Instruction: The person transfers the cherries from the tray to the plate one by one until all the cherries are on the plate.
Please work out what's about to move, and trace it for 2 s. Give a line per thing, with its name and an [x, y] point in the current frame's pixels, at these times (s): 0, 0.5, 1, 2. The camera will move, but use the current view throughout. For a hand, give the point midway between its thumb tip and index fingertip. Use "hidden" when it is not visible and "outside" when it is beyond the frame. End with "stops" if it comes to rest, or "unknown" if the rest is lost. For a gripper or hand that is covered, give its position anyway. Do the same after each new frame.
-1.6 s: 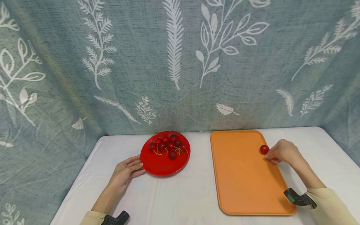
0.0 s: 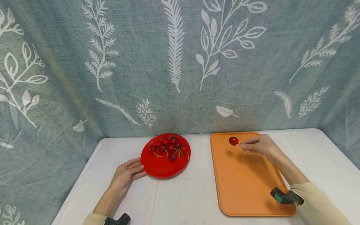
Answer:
red cherry with green stem: [233, 141] [198, 143] [178, 148] [176, 150]
right hand: [232, 144] [198, 146] [177, 151] [178, 152]

